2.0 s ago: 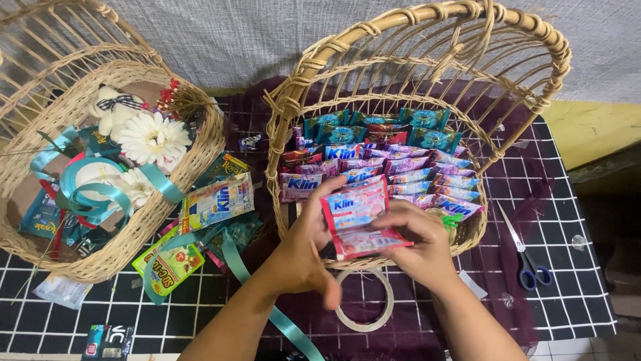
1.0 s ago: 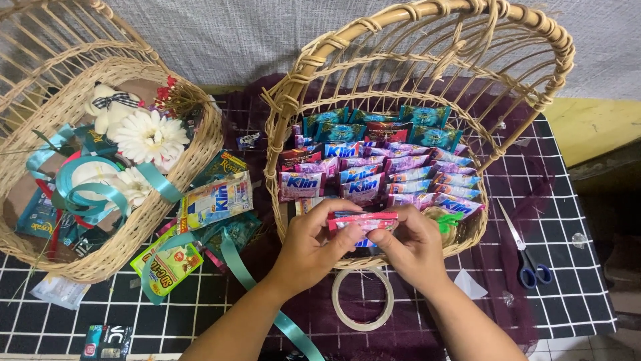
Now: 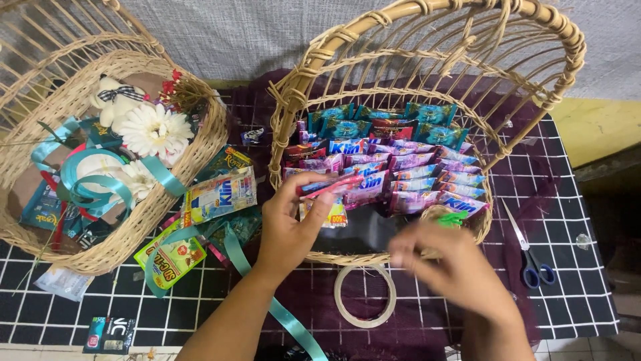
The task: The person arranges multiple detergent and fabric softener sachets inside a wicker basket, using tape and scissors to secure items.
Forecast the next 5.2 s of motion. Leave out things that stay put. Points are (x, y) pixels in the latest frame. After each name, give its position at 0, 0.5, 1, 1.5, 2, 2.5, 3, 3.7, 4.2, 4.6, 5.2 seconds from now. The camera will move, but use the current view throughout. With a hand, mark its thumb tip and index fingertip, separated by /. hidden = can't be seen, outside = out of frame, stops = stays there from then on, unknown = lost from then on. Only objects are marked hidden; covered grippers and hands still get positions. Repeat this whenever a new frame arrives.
pink Klin sachet: (333, 188) (364, 225) (371, 233) stops
roll of clear tape: (365, 295) (363, 297) (400, 228) (357, 216) (346, 212) (360, 214) (360, 218) (367, 210) (364, 216) (358, 213) (344, 208)
left hand: (330, 197)/(329, 181) (361, 232)/(359, 202) (375, 248)/(367, 199) (370, 248)/(349, 176) (320, 204)/(334, 174) (366, 249)/(352, 175) (352, 221)/(359, 202) (331, 210)/(345, 181) (376, 252)/(371, 190) (368, 242)/(352, 177) (329, 202)/(327, 174)
right hand: (392, 259)/(390, 256) (395, 315)/(391, 320) (433, 262)/(418, 258) (374, 249)/(370, 233) (372, 237)/(358, 225) (378, 233)/(368, 228) (384, 229)/(371, 221) (389, 239)/(377, 221) (388, 232)/(364, 216) (372, 246)/(353, 230) (363, 240)/(350, 227)

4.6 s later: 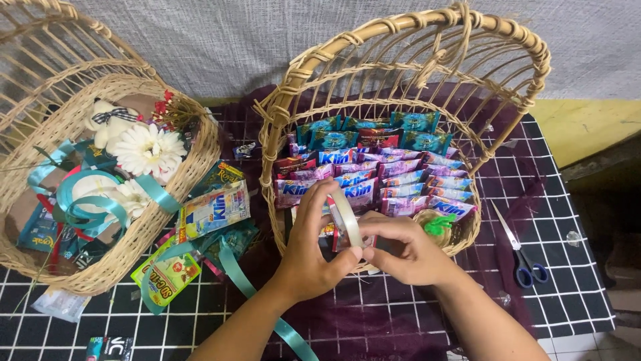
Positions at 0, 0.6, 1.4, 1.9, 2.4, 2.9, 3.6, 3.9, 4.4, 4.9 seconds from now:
roll of clear tape: (343, 221) (332, 216) (343, 220) (353, 225) (355, 231) (354, 234) (354, 235) (354, 236) (353, 233) (344, 210)
left hand: (357, 248)/(339, 185) (317, 210)/(316, 183) (310, 204)/(332, 185) (320, 230)/(348, 207) (369, 256)/(356, 243) (369, 260)/(357, 249) (363, 257)/(353, 247) (366, 259)/(354, 247) (365, 262)/(361, 236) (360, 244)/(354, 231)
right hand: (360, 252)/(341, 237) (352, 247)/(339, 234) (366, 249)/(360, 244) (379, 241)/(369, 235) (376, 245)/(363, 239) (376, 250)/(360, 243) (373, 247)/(359, 244) (374, 252)/(359, 245) (373, 247)/(362, 237) (370, 233)/(376, 216)

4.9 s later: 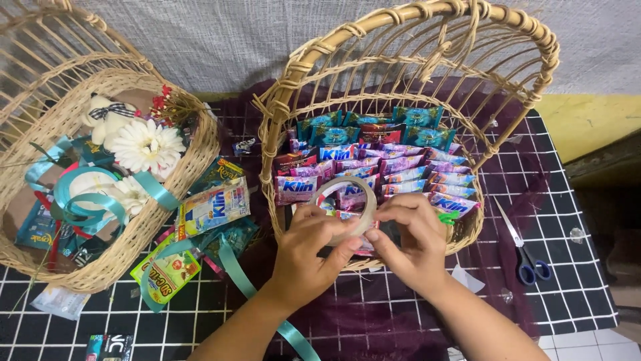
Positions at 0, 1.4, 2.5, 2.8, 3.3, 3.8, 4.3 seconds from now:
left hand: (360, 243)/(353, 230) (364, 235)/(356, 222) (356, 233)/(361, 219) (363, 233)/(365, 220) (354, 226)/(356, 208) (347, 229)/(350, 227) (333, 229)/(342, 209)
right hand: (370, 232)/(376, 214) (374, 227)/(376, 216) (376, 217)/(377, 213) (381, 216)/(378, 221) (374, 244)/(373, 249) (381, 260)/(388, 239) (534, 268)/(528, 251)

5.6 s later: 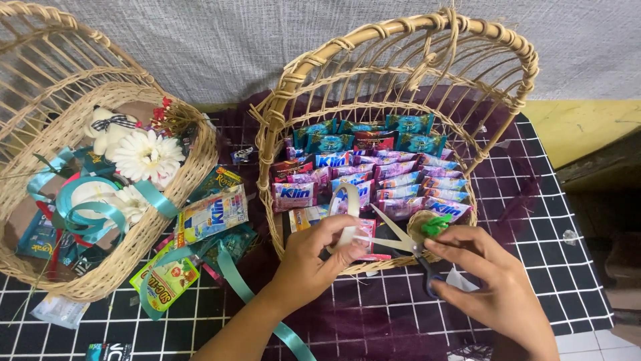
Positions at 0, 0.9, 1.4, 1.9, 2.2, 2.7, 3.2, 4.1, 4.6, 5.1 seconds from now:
pink Klin sachet: (361, 240) (361, 240) (361, 240) (361, 240) (361, 240) (361, 232) (354, 232) (363, 226) (361, 224) (354, 221)
roll of clear tape: (345, 216) (351, 219) (256, 202) (208, 227) (201, 229) stops
blue-handled scissors: (413, 248) (415, 248) (516, 217) (503, 238) (502, 237) (497, 228) stops
left hand: (362, 250)/(361, 225) (365, 264)/(368, 243) (270, 247)/(267, 223) (231, 245)/(221, 204) (331, 251)/(337, 218) (357, 238)/(368, 207) (333, 227)/(341, 197) (362, 232)/(362, 208) (359, 226)/(360, 213) (355, 220)/(358, 213)
right hand: (430, 284)/(427, 245) (441, 266)/(428, 243) (519, 252)/(538, 231) (527, 263)/(514, 250) (441, 234)/(450, 217) (376, 218)/(376, 212) (374, 263)/(372, 217) (371, 227)/(390, 202) (371, 226)/(391, 211) (368, 234)/(374, 226)

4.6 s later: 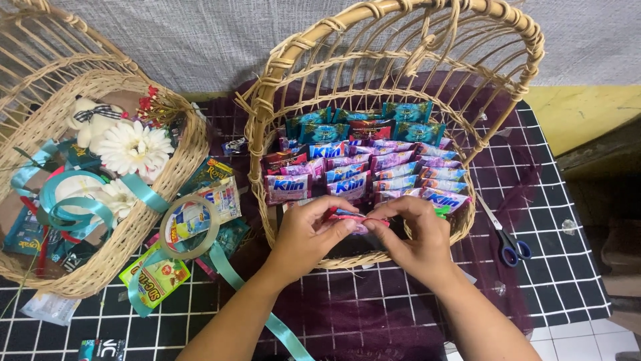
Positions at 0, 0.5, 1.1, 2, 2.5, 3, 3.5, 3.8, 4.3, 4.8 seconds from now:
pink Klin sachet: (356, 221) (348, 218) (350, 220) (363, 218) (360, 213) (356, 216) (369, 210) (417, 177) (348, 214) (352, 205)
left hand: (353, 222)/(355, 207) (349, 215)/(353, 207) (358, 220)/(361, 214) (360, 236)/(370, 241) (354, 231)/(346, 188) (353, 222)/(354, 207) (345, 213)/(351, 197) (320, 222)/(320, 195) (334, 227)/(336, 197) (335, 214)/(339, 199)
right hand: (366, 221)/(387, 205) (363, 230)/(368, 221) (360, 218)/(365, 218) (367, 236)/(374, 189) (366, 234)/(383, 186) (361, 227)/(366, 193) (387, 208)/(386, 201) (435, 181)/(443, 170) (362, 213)/(358, 206) (369, 204)/(369, 198)

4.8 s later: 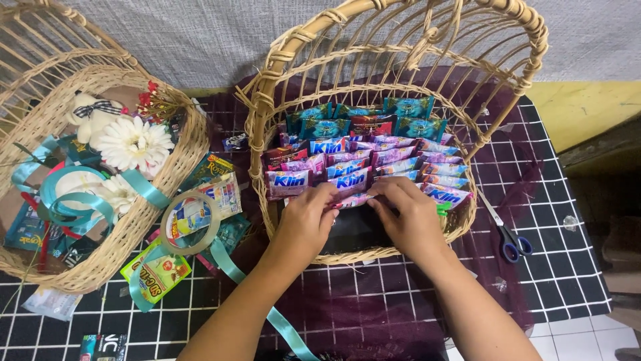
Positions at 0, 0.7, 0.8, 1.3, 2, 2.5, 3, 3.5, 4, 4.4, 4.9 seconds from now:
yellow and white Klin sachet pack: (205, 204) (205, 204) (205, 204) (205, 204) (205, 204) (205, 204) (205, 204) (205, 204) (216, 202) (210, 199) (167, 157)
left hand: (335, 209)/(339, 194) (328, 210)/(334, 198) (327, 211)/(333, 198) (311, 223)/(313, 199) (325, 226)/(328, 202) (326, 224)/(326, 202) (321, 220)/(323, 200) (207, 195)/(200, 171) (223, 188)/(214, 178) (200, 177)/(205, 188) (134, 145)/(137, 147)
right hand: (369, 200)/(369, 194) (378, 191)/(366, 192) (379, 192)/(368, 193) (362, 203)/(361, 194) (369, 191)/(361, 191) (366, 199)/(359, 188) (372, 195)/(371, 186) (439, 191)/(445, 185) (461, 196)/(467, 188) (461, 201)/(466, 193) (416, 221)/(416, 208)

